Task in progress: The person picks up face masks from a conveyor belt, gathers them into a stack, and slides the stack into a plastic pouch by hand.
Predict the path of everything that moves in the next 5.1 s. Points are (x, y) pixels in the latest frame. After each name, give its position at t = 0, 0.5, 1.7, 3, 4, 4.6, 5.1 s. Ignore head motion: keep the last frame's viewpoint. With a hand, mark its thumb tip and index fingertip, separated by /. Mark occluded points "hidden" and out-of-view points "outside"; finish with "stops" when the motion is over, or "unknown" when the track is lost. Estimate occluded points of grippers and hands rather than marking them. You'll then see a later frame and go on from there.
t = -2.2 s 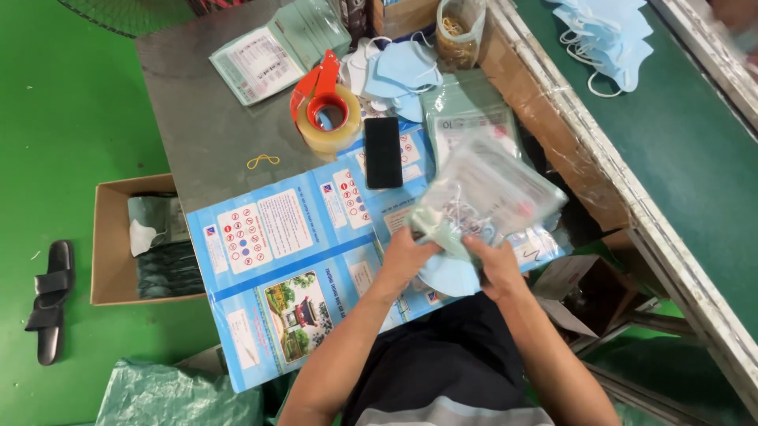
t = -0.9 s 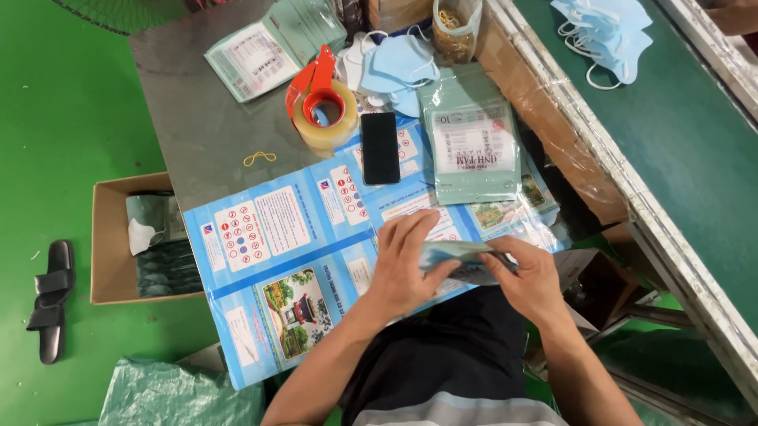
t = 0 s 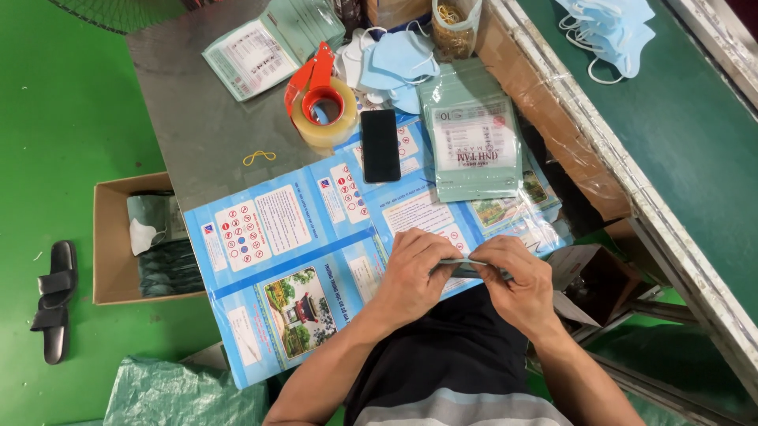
stack of blue face masks: (612, 30) (612, 30) (612, 30) (486, 216) (402, 248) (381, 245) (406, 211)
left hand: (455, 266)/(457, 258) (451, 266)/(460, 255) (444, 339)/(429, 317) (463, 232)/(487, 197) (395, 256)/(381, 213) (359, 235)/(358, 211) (391, 241)/(350, 206)
right hand: (472, 264)/(474, 256) (489, 259)/(488, 251) (745, 106)/outside (508, 195)/(498, 187) (401, 261)/(422, 192) (397, 291)/(391, 271) (418, 227)/(424, 206)

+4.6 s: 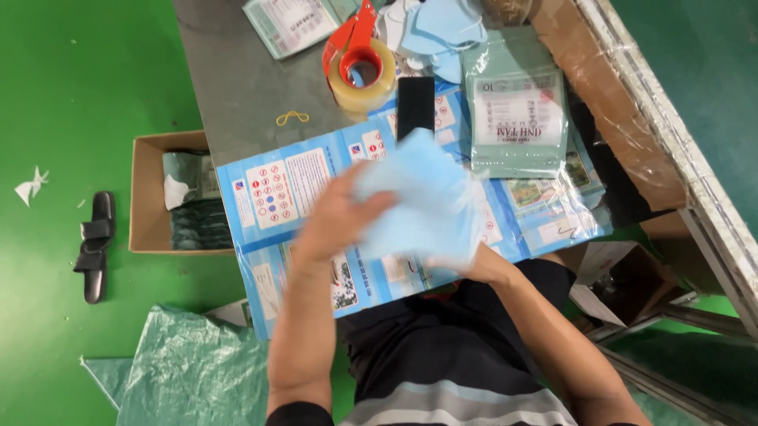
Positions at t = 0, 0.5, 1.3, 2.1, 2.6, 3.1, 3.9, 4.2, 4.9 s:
stack of blue face masks: (420, 201) (454, 173) (433, 213) (393, 171) (390, 173) (386, 175) (394, 188) (354, 189) (331, 199)
single blue face mask: hidden hidden hidden hidden hidden hidden (422, 193) (436, 128) (447, 27)
left hand: (398, 193)/(396, 171) (427, 205)/(388, 166) (420, 224)/(413, 187) (363, 186)/(380, 176) (367, 192)/(381, 181) (368, 195)/(378, 186) (373, 199)/(385, 190) (334, 199)/(343, 188) (315, 211)/(322, 196)
right hand: (427, 259)/(422, 241) (455, 196)/(462, 175) (425, 224)/(455, 172) (517, 170)/(513, 158) (523, 175)/(517, 163) (515, 169)/(516, 159) (439, 201)/(444, 198) (455, 112)/(461, 111) (491, 29)/(483, 6)

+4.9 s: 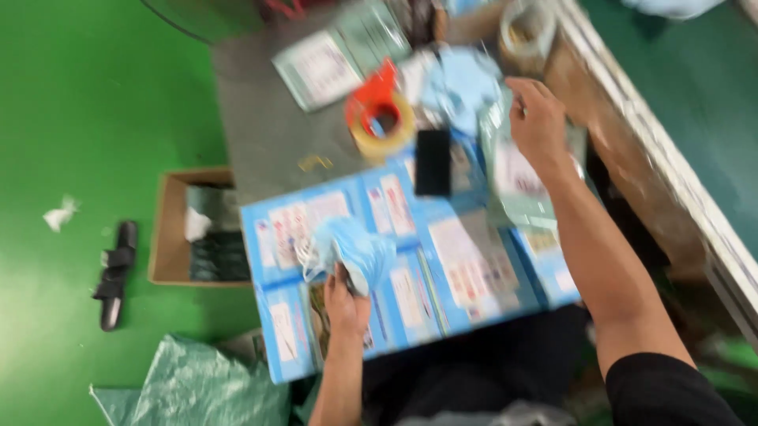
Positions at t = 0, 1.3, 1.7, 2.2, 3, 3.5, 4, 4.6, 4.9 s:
stack of blue face masks: (353, 250) (502, 252) (480, 290) (490, 287) (546, 346) hidden hidden hidden outside
clear and green plastic pouch: (527, 175) (520, 204) (510, 254) (549, 258) (554, 348) (560, 360) (657, 380) outside outside
left hand: (337, 264)/(345, 249) (484, 248)/(488, 244) (464, 274)/(462, 267) (479, 299)/(476, 292) (514, 332)/(514, 311) (526, 336)/(531, 328) (600, 354)/(619, 348) (622, 358)/(639, 356) (571, 333)/(566, 321)
right hand: (521, 102)/(514, 82) (525, 234)/(526, 223) (515, 285)/(527, 274) (520, 268)/(521, 250) (551, 320)/(564, 301) (557, 336)/(560, 327) (628, 355)/(631, 343) outside/(755, 416) outside

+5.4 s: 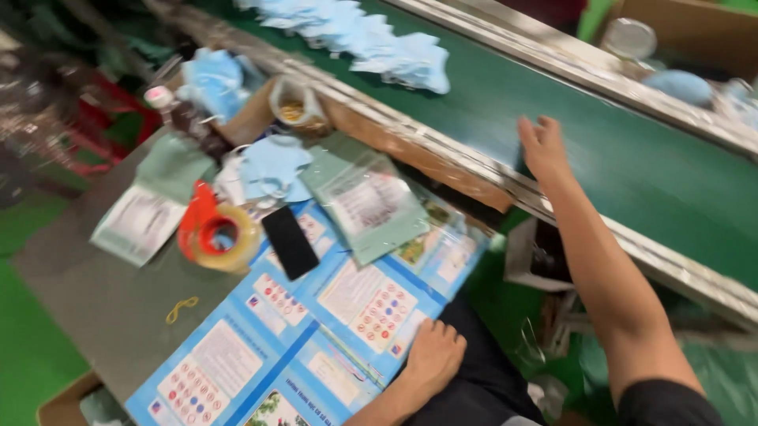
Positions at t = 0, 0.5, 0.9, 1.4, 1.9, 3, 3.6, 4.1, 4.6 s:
stack of blue face masks: (405, 62) (405, 62) (406, 60) (549, 122) (534, 190) (297, 344) (307, 347) (300, 326) (309, 301)
left hand: (453, 348)/(451, 343) (453, 274)/(451, 257) (472, 283)/(472, 270) (485, 249)/(483, 250) (522, 303)/(530, 275) (325, 365)/(282, 339) (318, 364)/(291, 344) (291, 347)/(276, 329) (302, 337)/(270, 327)
right hand: (525, 122)/(547, 115) (383, 31)/(434, 19) (425, 69)/(438, 59) (563, 128)/(582, 112) (550, 194)/(560, 167) (332, 372)/(315, 287) (328, 370)/(310, 312) (347, 349)/(344, 322) (337, 317)/(335, 301)

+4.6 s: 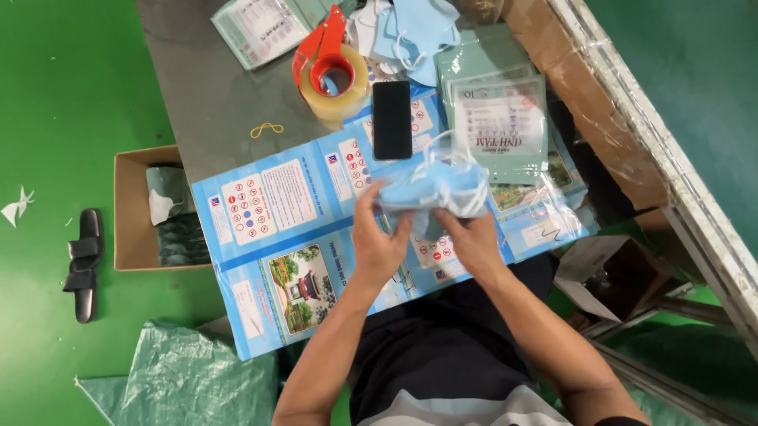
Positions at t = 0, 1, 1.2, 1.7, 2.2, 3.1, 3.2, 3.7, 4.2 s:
stack of blue face masks: (434, 183) (416, 197) (420, 198) (421, 196) (371, 157) (401, 210) (397, 199) (426, 186) (456, 213)
clear and green plastic pouch: (499, 128) (499, 128) (499, 128) (499, 128) (499, 128) (499, 128) (499, 128) (495, 123) (464, 159)
left hand: (412, 212)/(384, 188) (395, 197)/(414, 193) (397, 197)/(416, 192) (400, 194)/(412, 189) (351, 166)/(351, 149) (391, 221)/(383, 193) (385, 217)/(376, 196) (408, 193)/(409, 184) (452, 199)/(447, 189)
right hand: (436, 214)/(435, 200) (436, 246)/(441, 206) (439, 245)/(446, 206) (446, 232)/(461, 200) (441, 54)/(436, 19) (412, 223)/(426, 174) (430, 214)/(438, 170) (506, 170)/(504, 165) (488, 170)/(495, 170)

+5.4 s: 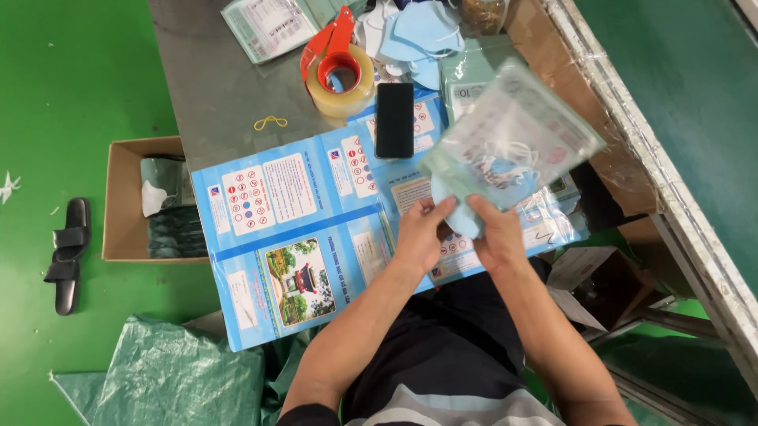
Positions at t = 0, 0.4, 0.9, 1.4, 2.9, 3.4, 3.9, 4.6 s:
stack of blue face masks: (483, 187) (508, 193) (484, 229) hidden hidden hidden hidden hidden
clear and green plastic pouch: (515, 140) (502, 186) (494, 227) (514, 243) hidden hidden hidden hidden
stack of blue face masks: hidden hidden hidden hidden outside outside (706, 28) (469, 230)
left hand: (446, 201)/(442, 200) (451, 195)/(461, 188) (477, 235)/(469, 193) (483, 233)/(490, 225) unknown
right hand: (472, 200)/(475, 185) (440, 227)/(436, 213) (502, 220)/(505, 211) (505, 232)/(505, 226) (745, 96)/outside outside (715, 27)/(727, 15) (504, 258)/(546, 171)

